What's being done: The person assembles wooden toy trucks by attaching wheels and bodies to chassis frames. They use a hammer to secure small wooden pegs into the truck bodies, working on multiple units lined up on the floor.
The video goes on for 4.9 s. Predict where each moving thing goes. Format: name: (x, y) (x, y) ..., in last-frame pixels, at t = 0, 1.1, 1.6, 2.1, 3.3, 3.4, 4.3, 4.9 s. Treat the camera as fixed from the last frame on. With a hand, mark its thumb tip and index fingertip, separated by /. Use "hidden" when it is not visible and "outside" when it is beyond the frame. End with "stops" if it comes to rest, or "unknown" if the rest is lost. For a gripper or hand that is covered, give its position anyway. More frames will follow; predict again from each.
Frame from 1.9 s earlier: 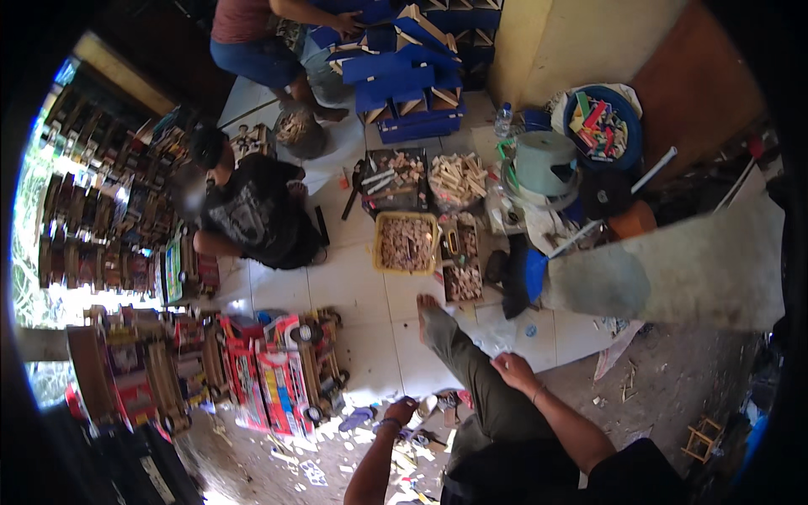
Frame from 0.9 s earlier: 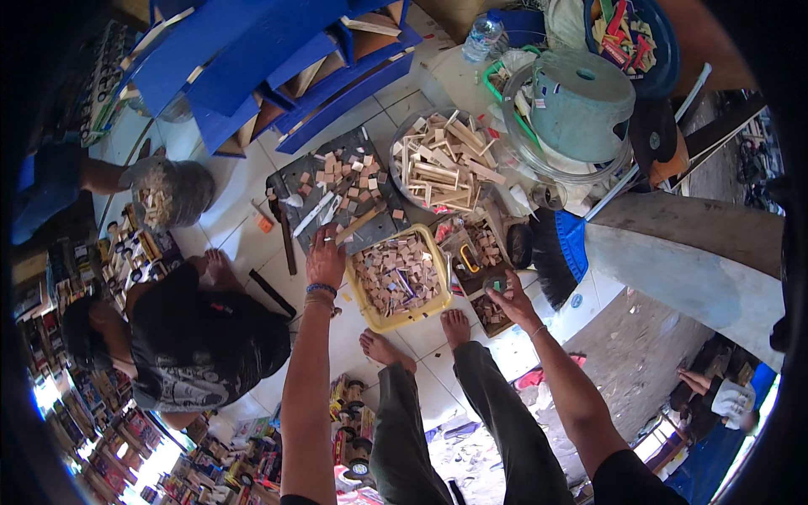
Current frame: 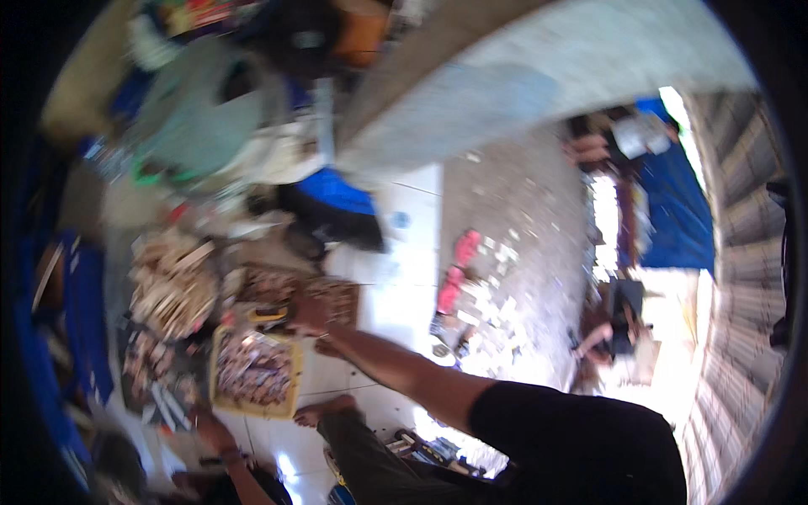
wooden toolbox with blocks and stapler: (295, 300) (406, 327) (444, 305) (428, 291) hidden hidden hidden hidden
left hand: (205, 410)/(199, 403) outside outside outside outside outside unknown
right hand: (288, 327)/(297, 305) (396, 357)/(399, 323) (474, 324)/(462, 282) (452, 307)/(437, 259) unknown

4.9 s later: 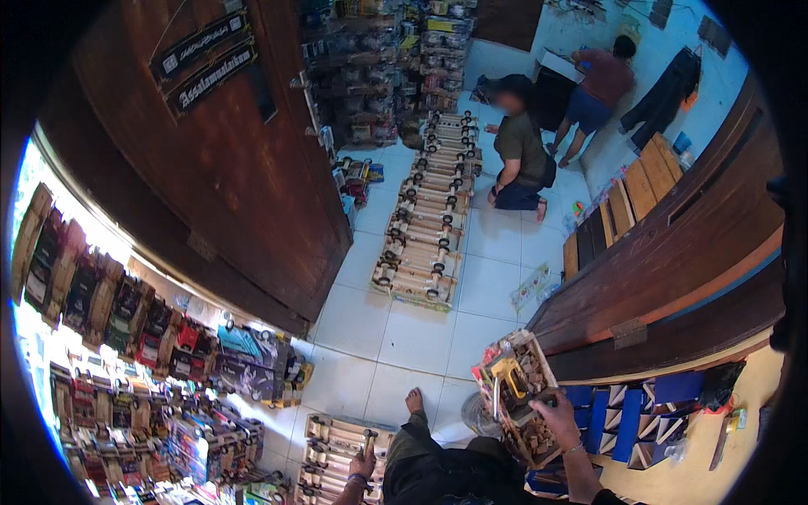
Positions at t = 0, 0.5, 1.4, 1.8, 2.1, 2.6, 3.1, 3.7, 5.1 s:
wooden toolbox with blocks and stapler: (521, 398) (521, 334) (514, 310) (513, 327) (505, 348) (495, 362) (487, 365) (490, 375) (552, 259)
wooden-handled hammer: (367, 448) (343, 411) (401, 282) (387, 277) (374, 276) (364, 283) (354, 291) hidden (457, 239)
left hand: (372, 446)/(373, 458) (351, 409)/(344, 417) (418, 266)/(410, 273) (402, 265)/(392, 266) (389, 264)/(374, 271) (392, 263)/(375, 280) (378, 274)/(371, 285) (385, 278)/(379, 285) (478, 218)/(474, 223)
right hand: (533, 404)/(545, 397) (532, 333)/(539, 336) (516, 302)/(527, 305) (513, 319)/(525, 322) (504, 347)/(506, 354) (486, 358)/(490, 369) (477, 364)/(475, 371) (475, 373)/(473, 381) (554, 246)/(557, 255)

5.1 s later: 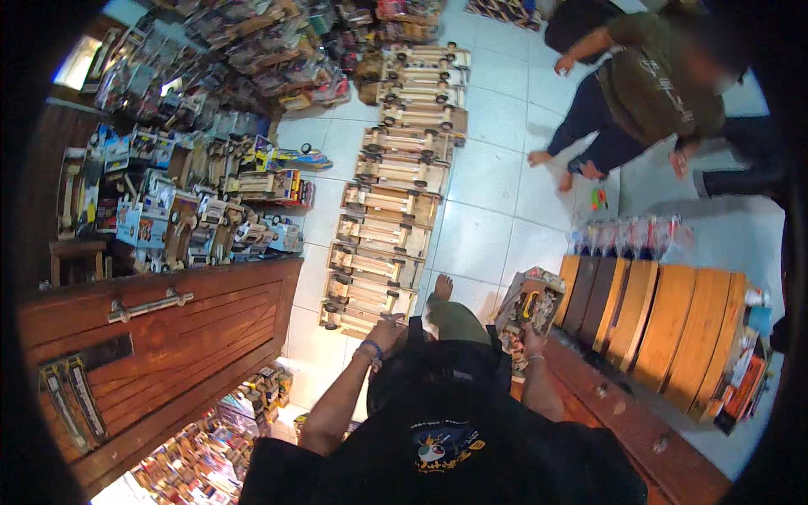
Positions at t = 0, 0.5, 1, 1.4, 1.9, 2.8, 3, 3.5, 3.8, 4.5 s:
wooden toolbox with blocks and stapler: (528, 316) (533, 222) (494, 182) (491, 167) (475, 164) stops
wooden-handled hammer: (388, 328) (433, 318) (453, 276) (443, 276) stops
bunch of four toy trucks (green, purple, yellow, black): (375, 271) (375, 271) (375, 271) (375, 271) (375, 271) (371, 277) (374, 274) (353, 279) (319, 279) (308, 270)
left hand: (405, 329)/(405, 321) (442, 315)/(436, 305) (459, 270)/(458, 267) (459, 261)/(456, 252) (346, 304)/(344, 305) (357, 302)/(357, 311) (358, 302)/(360, 311) (344, 306)/(342, 311) (319, 309)/(318, 314) (319, 307)/(311, 308)
right hand: (526, 321)/(529, 327) (532, 214)/(537, 218) (504, 174)/(506, 181) (503, 156)/(506, 157) (372, 201)/(374, 196) (363, 241)/(366, 235) (370, 242)/(374, 235) (352, 239)/(357, 231) (325, 235)/(327, 226) (331, 237)/(322, 232)

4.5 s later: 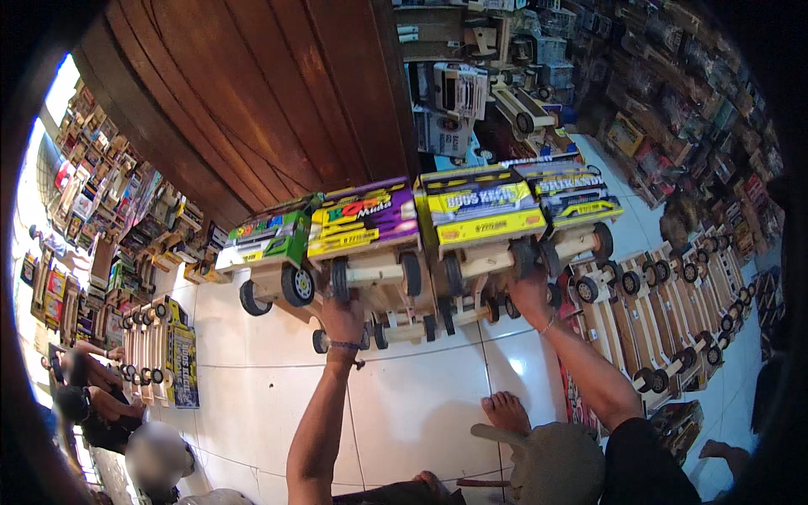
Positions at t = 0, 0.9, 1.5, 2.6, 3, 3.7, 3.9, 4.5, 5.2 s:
bunch of four toy trucks (green, purple, yellow, black): (423, 246) (422, 263) (433, 255) (466, 255) stops
bunch of four toy trucks (red, blue, green, yellow): (638, 326) (638, 326) (638, 326) (638, 326) (638, 326) (636, 334) (626, 337) (627, 328) (647, 267)
left hand: (353, 297)/(345, 283) (354, 328)/(342, 315) (331, 333)/(324, 324) (532, 354)/(540, 347) (565, 332)/(566, 322) (612, 334)/(590, 342) (609, 332)/(588, 339) (606, 323)/(587, 330) (626, 259)/(610, 265)
right hand: (507, 269)/(512, 246) (502, 275)/(507, 257) (499, 274)/(482, 262) (635, 301)/(640, 300) (686, 308)/(690, 306) (674, 297)/(672, 298) (671, 302)/(671, 300) (669, 308)/(670, 305) (695, 273)/(698, 273)

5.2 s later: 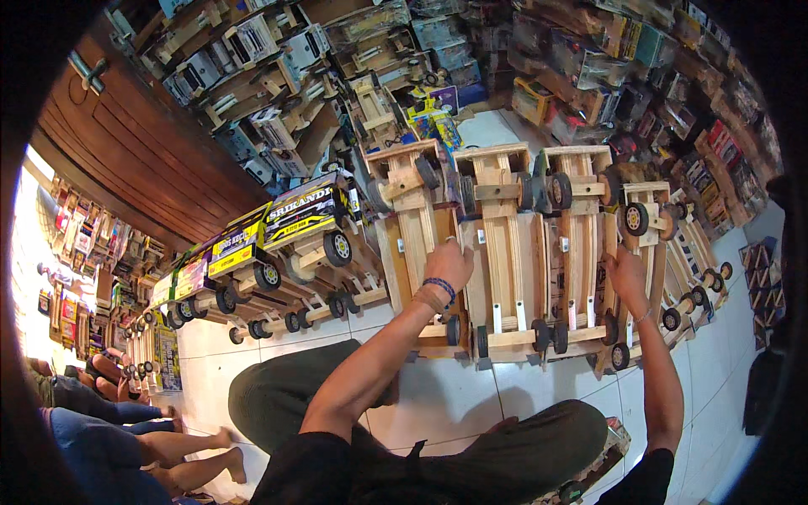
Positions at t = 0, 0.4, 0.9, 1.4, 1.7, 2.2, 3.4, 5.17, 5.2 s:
bunch of four toy trucks (red, blue, green, yellow): (524, 252) (515, 216) (504, 183) (530, 188) (541, 186) (529, 192) (498, 203) (502, 186) (504, 188)
left hand: (470, 248)/(454, 256) (457, 216)/(444, 225) (438, 199)/(428, 200) (442, 193)/(427, 202) (447, 195)/(426, 207) (439, 213)/(424, 205) (456, 254)/(437, 244) stops
right hand: (609, 256)/(616, 255) (607, 239)/(611, 246) (589, 222)/(592, 222) (597, 231)/(599, 240) (597, 243)/(600, 241) (585, 226)/(588, 228) (574, 212)/(588, 194) (559, 209)/(564, 196) (559, 207)/(565, 194)

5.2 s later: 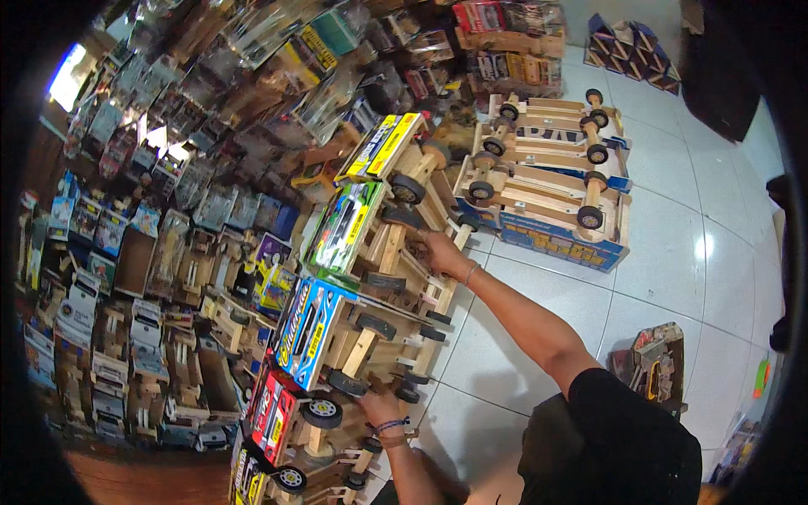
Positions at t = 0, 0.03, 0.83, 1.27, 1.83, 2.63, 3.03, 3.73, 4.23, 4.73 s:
wooden toolbox with blocks and stapler: (651, 367) (651, 367) (651, 367) (651, 367) (651, 367) (669, 380) (679, 356) (680, 362) (676, 375) (690, 361)
left hand: (380, 375)/(361, 376) (379, 373)/(361, 374) (393, 371)/(380, 373) (376, 374)/(362, 377) (372, 379)/(370, 384) (611, 386)/(602, 372) (649, 366)/(646, 353) (464, 31)/(455, 29) (446, 165)/(426, 157) (415, 155)/(409, 173)
right hand: (417, 250)/(410, 235) (415, 250)/(408, 234) (433, 237)/(427, 228) (425, 248)/(411, 234) (408, 256)/(402, 236) (681, 343)/(681, 339) (681, 371)/(680, 378) (692, 380)/(692, 394) (697, 401)/(695, 402) (717, 366)/(714, 368)

